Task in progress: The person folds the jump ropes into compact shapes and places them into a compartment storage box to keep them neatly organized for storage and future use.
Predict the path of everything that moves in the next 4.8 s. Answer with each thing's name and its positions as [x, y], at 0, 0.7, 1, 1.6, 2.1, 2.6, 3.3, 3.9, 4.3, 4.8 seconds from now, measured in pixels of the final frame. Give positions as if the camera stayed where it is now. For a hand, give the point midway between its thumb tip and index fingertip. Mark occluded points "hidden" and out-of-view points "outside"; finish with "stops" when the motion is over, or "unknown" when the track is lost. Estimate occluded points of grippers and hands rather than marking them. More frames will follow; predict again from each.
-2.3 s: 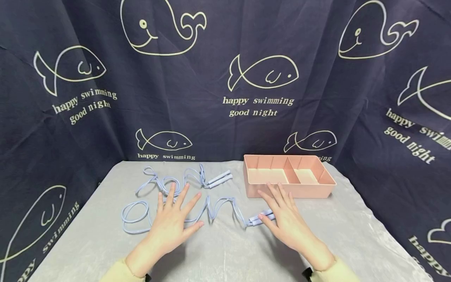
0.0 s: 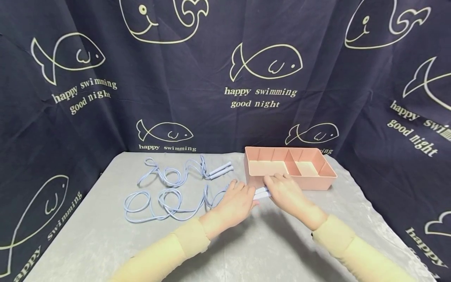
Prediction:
light blue jump rope: [210, 202] [247, 184] [247, 184] [235, 174] [235, 181] [236, 180] [244, 174] [239, 179] [238, 185] [241, 184]
left hand: [259, 199] [247, 186] [243, 182] [235, 179] [229, 197] [223, 203] [242, 192] [234, 168] [230, 163] [233, 168]
right hand: [274, 188] [263, 178] [262, 179] [271, 172] [279, 163] [280, 160] [265, 166] [256, 169] [254, 178] [255, 177]

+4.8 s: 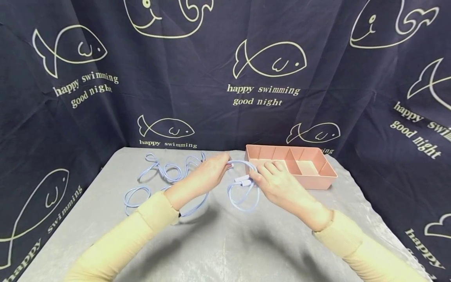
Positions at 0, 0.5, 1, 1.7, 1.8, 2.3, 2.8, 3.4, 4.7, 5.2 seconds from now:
light blue jump rope: [242, 182] [246, 170] [248, 164] [245, 171] [245, 174] [241, 185] [242, 184] [244, 182] [256, 148] [249, 162]
left hand: [234, 166] [235, 182] [246, 198] [240, 177] [239, 172] [236, 162] [235, 159] [231, 160] [245, 189] [244, 181]
right hand: [257, 176] [266, 165] [266, 153] [260, 164] [258, 167] [256, 177] [257, 176] [259, 173] [272, 143] [264, 152]

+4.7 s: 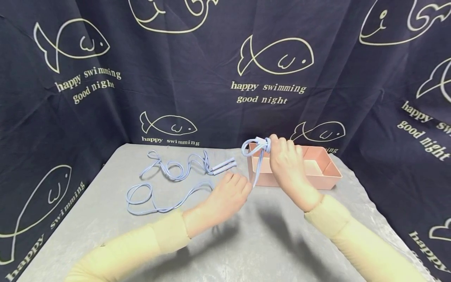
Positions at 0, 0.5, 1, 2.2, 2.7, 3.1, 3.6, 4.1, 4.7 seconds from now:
light blue jump rope: [261, 147] [254, 161] [245, 176] [248, 186] [254, 172] [254, 169] [258, 162] [256, 167] [247, 181]
left hand: [249, 189] [248, 180] [238, 157] [247, 163] [253, 176] [253, 177] [256, 185] [256, 185] [249, 159]
right hand: [278, 142] [269, 151] [261, 170] [261, 173] [271, 162] [271, 161] [274, 157] [271, 161] [265, 179]

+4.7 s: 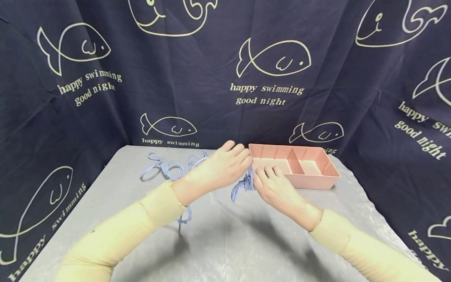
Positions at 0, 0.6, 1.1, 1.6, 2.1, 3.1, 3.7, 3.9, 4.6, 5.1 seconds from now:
light blue jump rope: [246, 181] [247, 174] [244, 179] [245, 187] [249, 180] [258, 153] [240, 187] [239, 195] [238, 197] [257, 162]
left hand: [247, 159] [245, 157] [245, 160] [244, 162] [247, 171] [244, 198] [238, 154] [235, 144] [230, 144] [223, 156]
right hand: [263, 179] [267, 169] [264, 173] [261, 178] [266, 171] [275, 151] [261, 180] [258, 184] [253, 182] [271, 160]

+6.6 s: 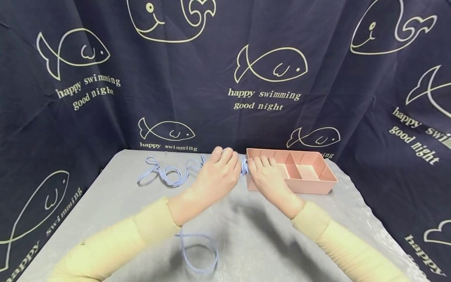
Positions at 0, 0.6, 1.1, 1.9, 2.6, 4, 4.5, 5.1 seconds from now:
light blue jump rope: [244, 166] [235, 186] [234, 197] [240, 174] [249, 151] [234, 190] [235, 202] [241, 185]
left hand: [238, 165] [235, 146] [236, 152] [220, 164] [231, 189] [240, 162] [240, 165] [219, 161]
right hand: [256, 164] [251, 180] [248, 186] [257, 171] [264, 154] [252, 184] [250, 189] [254, 179]

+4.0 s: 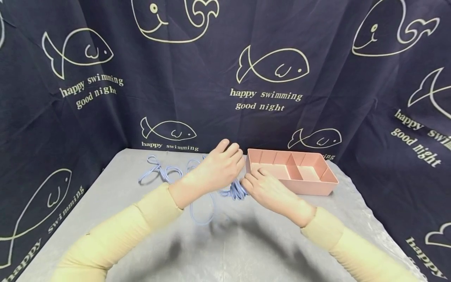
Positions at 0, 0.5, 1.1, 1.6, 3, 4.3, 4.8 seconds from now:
light blue jump rope: [235, 190] [236, 202] [242, 185] [253, 166] [245, 174] [240, 189] [249, 171]
left hand: [241, 162] [241, 165] [220, 161] [216, 167] [241, 164] [222, 151] [220, 158]
right hand: [254, 184] [251, 189] [256, 179] [268, 163] [259, 170] [254, 179] [261, 168]

